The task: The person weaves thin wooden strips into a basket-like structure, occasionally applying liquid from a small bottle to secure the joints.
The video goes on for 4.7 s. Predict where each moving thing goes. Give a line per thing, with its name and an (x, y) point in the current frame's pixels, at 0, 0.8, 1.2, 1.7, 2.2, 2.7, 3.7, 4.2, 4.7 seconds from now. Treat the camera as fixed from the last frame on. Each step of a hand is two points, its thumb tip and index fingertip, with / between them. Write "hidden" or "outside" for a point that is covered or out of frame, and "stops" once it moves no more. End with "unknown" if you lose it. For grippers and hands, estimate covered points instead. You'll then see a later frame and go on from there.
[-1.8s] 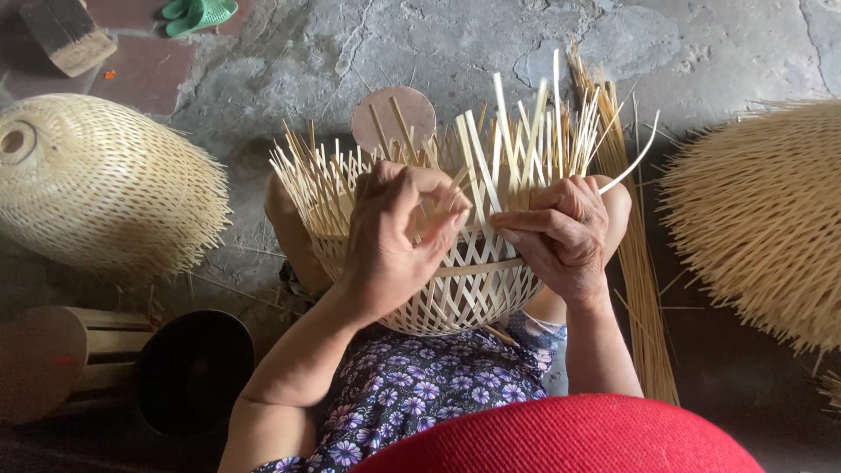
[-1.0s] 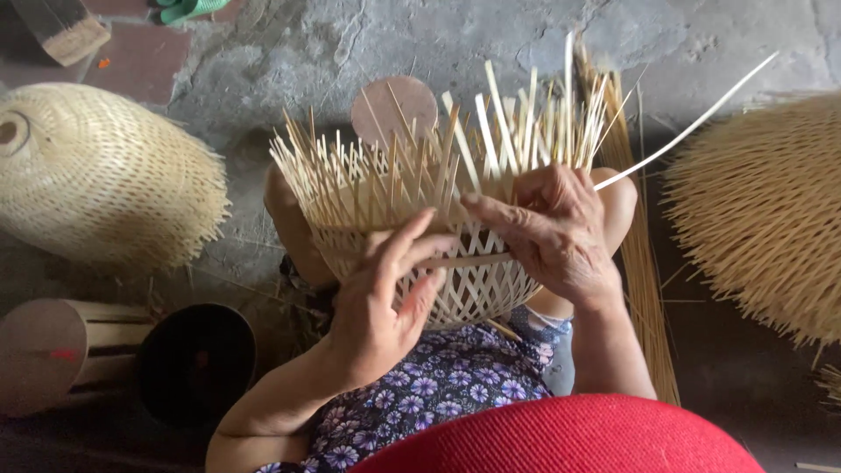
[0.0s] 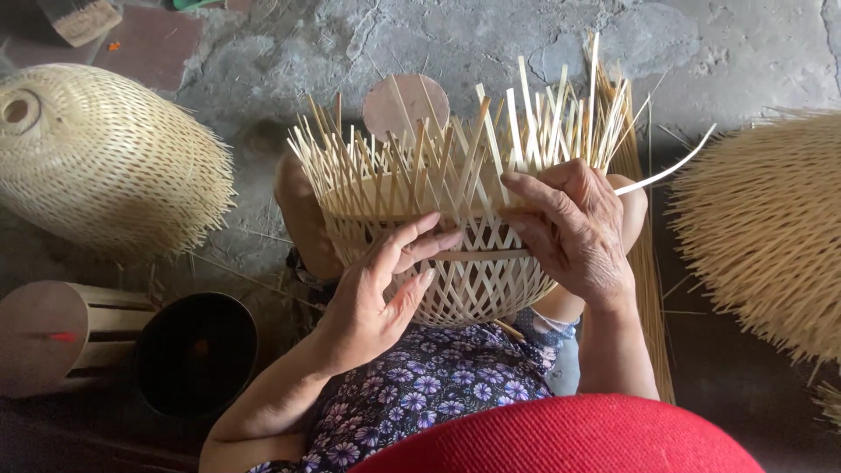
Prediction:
long thin bamboo strip: (644, 183) (645, 174) (691, 194) (718, 227) (717, 231) (714, 261) (719, 197) (723, 178) (665, 183)
left hand: (430, 278)/(434, 218) (450, 264)/(449, 216) (491, 230)/(506, 197) (507, 228)/(503, 212) (505, 230)/(501, 214) (503, 232)/(500, 219) (498, 229)/(507, 208) (509, 207)/(498, 206) (519, 205)/(501, 205)
right hand: (503, 218)/(511, 173) (506, 211)/(525, 158) (578, 228)/(594, 214) (544, 206)/(553, 176) (520, 212)/(544, 185) (517, 213)/(530, 191) (531, 244)/(544, 235) (537, 220)/(547, 204) (542, 220)/(545, 212)

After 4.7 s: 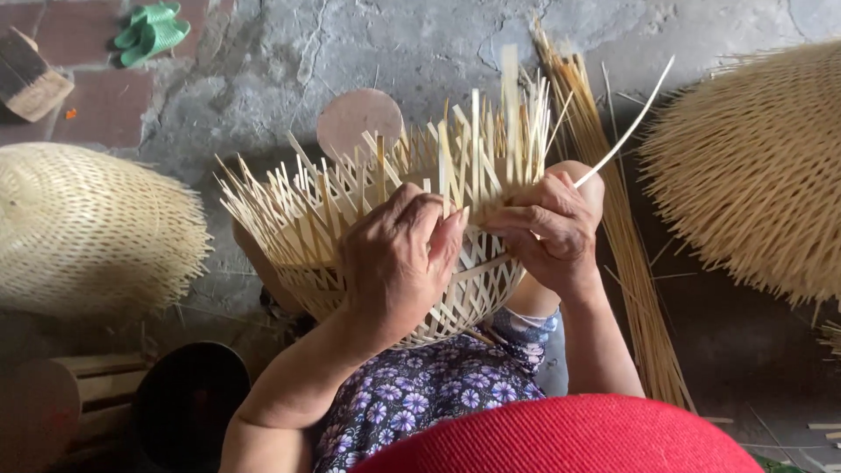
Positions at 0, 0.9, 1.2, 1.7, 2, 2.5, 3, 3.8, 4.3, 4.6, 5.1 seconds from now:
unfinished woven bamboo basket: (401, 243) (386, 236) (401, 227) (384, 241) (389, 245) (388, 247) (393, 235) (394, 239) (406, 232) (405, 227) (406, 221)
long thin bamboo strip: (598, 168) (546, 173) (561, 183) (561, 180) (565, 185) (564, 188) (583, 200) (631, 220) (641, 185) (658, 167) (660, 175)
left hand: (461, 212)/(442, 215) (238, 234)/(241, 196) (251, 202)/(243, 189) (384, 212)/(338, 161) (379, 233)/(357, 230) (412, 207)/(391, 181) (432, 244)/(423, 211) (435, 242)/(421, 227) (436, 243)/(427, 225) (442, 230)/(450, 201) (434, 247)/(437, 213)
right hand: (490, 221)/(489, 214) (456, 227)/(459, 233) (448, 225)/(446, 221) (453, 228)/(453, 223) (456, 230)/(456, 225) (453, 233)/(451, 226) (472, 251)/(481, 241) (483, 200)/(493, 182) (516, 186)/(520, 179) (515, 185)/(519, 178) (506, 194)/(514, 188)

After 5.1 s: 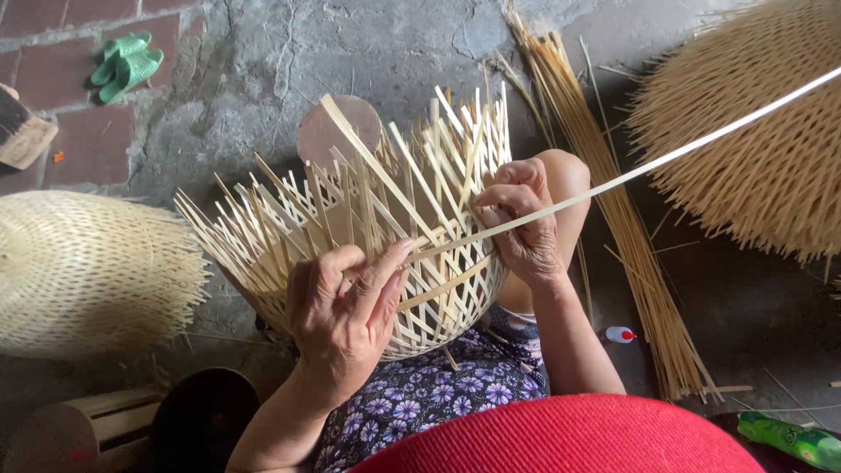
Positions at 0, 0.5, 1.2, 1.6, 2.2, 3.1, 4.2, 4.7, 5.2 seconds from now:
unfinished woven bamboo basket: (372, 250) (362, 251) (357, 262) (356, 265) (357, 265) (359, 269) stops
long thin bamboo strip: (628, 176) (613, 191) (582, 216) (574, 208) (588, 254) (587, 245) (584, 270) (598, 287) (576, 188)
left hand: (405, 271)/(397, 242) (411, 273)/(404, 247) (405, 268)/(392, 238) (403, 271)/(386, 235) (405, 275)/(383, 257) (412, 282)/(386, 265) (402, 269)/(378, 266) (383, 270)/(365, 263) (375, 279)/(391, 261)
right hand: (475, 207)/(483, 200) (478, 204)/(482, 201) (427, 270)/(420, 254) (437, 244)/(435, 238) (420, 261)/(405, 207) (404, 267)/(401, 228) (402, 271)/(420, 254) (422, 267)/(437, 254) (411, 270)/(412, 256)

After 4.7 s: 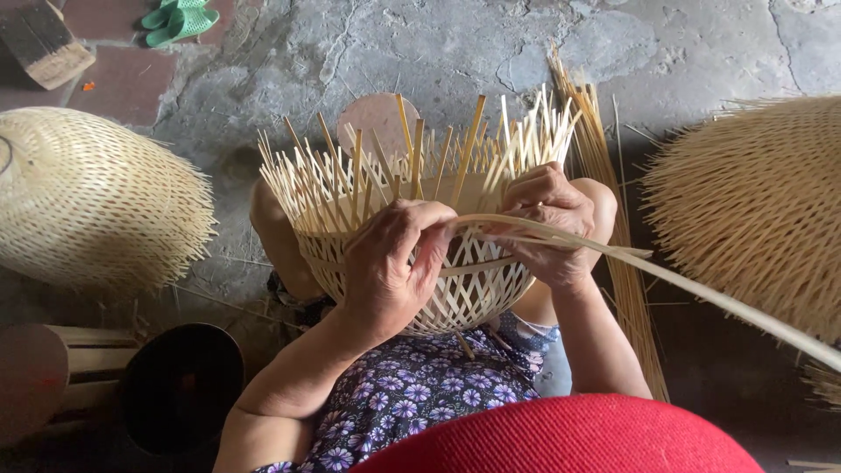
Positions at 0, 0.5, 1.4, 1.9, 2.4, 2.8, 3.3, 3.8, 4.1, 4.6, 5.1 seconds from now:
unfinished woven bamboo basket: (420, 230) (424, 228) (437, 230) (447, 225) (436, 230) (434, 227) (441, 224) (431, 225) (426, 230) (436, 225) (438, 226)
long thin bamboo strip: (657, 271) (652, 183) (623, 163) (607, 165) (645, 150) (636, 155) (602, 151) (588, 149) (592, 151) (598, 152) (600, 152)
left hand: (455, 227)/(446, 214) (436, 239)/(463, 221) (477, 213)/(462, 190) (484, 234)/(484, 229) (471, 222)/(454, 215) (469, 218)/(461, 217) (483, 240)/(469, 222) (438, 222)/(432, 204) (454, 221)/(431, 223) (459, 253)/(442, 223) (479, 293)/(474, 221)
right hand: (482, 237)/(500, 226) (474, 236)/(484, 219) (511, 217)/(523, 197) (506, 215)/(519, 201) (504, 214)/(516, 198) (510, 214)/(516, 201) (504, 227)/(514, 210) (505, 219)/(515, 209) stops

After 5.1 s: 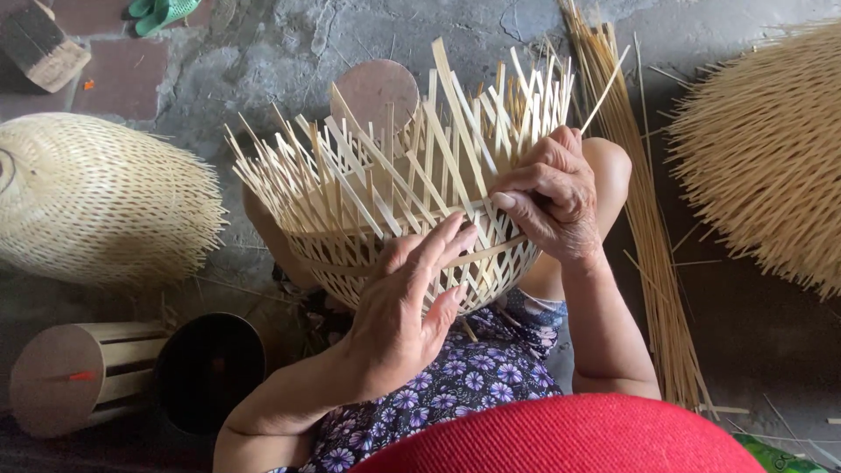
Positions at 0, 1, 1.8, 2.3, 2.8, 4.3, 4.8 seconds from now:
long thin bamboo strip: (587, 122) (566, 130) (563, 131) (575, 132) (577, 129) (585, 132) (587, 132)
left hand: (464, 288)/(445, 216) (429, 269)/(377, 219) (404, 219)/(388, 204) (423, 217)/(404, 222) (459, 229)/(432, 199) (471, 218)/(454, 175) (462, 203)/(452, 153)
right hand: (484, 200)/(497, 187) (487, 207)/(499, 194) (491, 211)/(500, 199) (493, 212)/(502, 199) (491, 209)/(501, 200) (479, 209)/(491, 196) (482, 217)/(498, 195)

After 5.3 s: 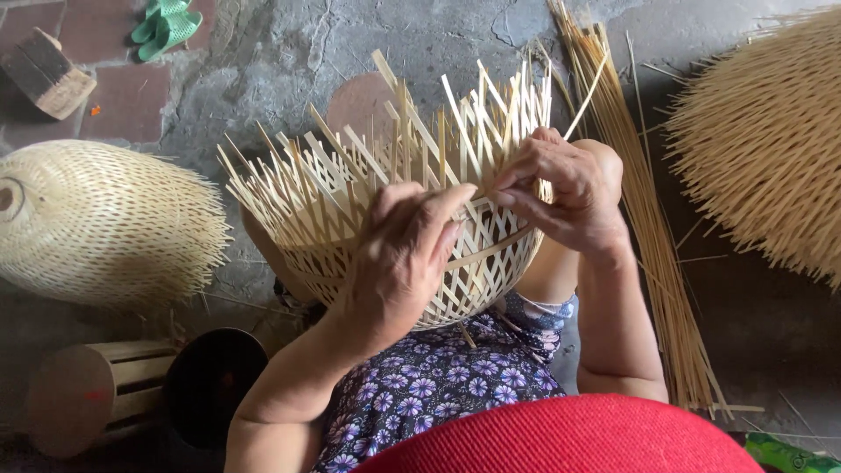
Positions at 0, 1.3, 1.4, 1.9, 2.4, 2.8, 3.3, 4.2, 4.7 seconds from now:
unfinished woven bamboo basket: (401, 221) (438, 211) (458, 172) (444, 176) (414, 201) (408, 200) (422, 200) (542, 206) (590, 338)
long thin bamboo strip: (573, 127) (712, 250) (838, 252) (730, 306) (722, 297) (722, 297) (722, 297) (722, 297) hidden
small white glue bottle with red cap: hidden (656, 308) (656, 308) (656, 308) (656, 308) (656, 308) (656, 308) (650, 381) hidden
left hand: (462, 221)/(459, 188) (463, 228)/(466, 199) (456, 221)/(458, 199) (451, 218)/(461, 195) (460, 225)/(460, 204) (457, 230)/(463, 208) (469, 234)/(475, 211) (512, 243)/(530, 247) (638, 403)/(655, 402)
right hand: (486, 191)/(499, 190) (594, 191)/(599, 206) (628, 175)/(635, 190) (592, 249)/(600, 238) (485, 197)/(488, 163) (489, 207)/(497, 196) (489, 223)/(493, 207) (632, 374)/(679, 386) (692, 397)/(721, 422)

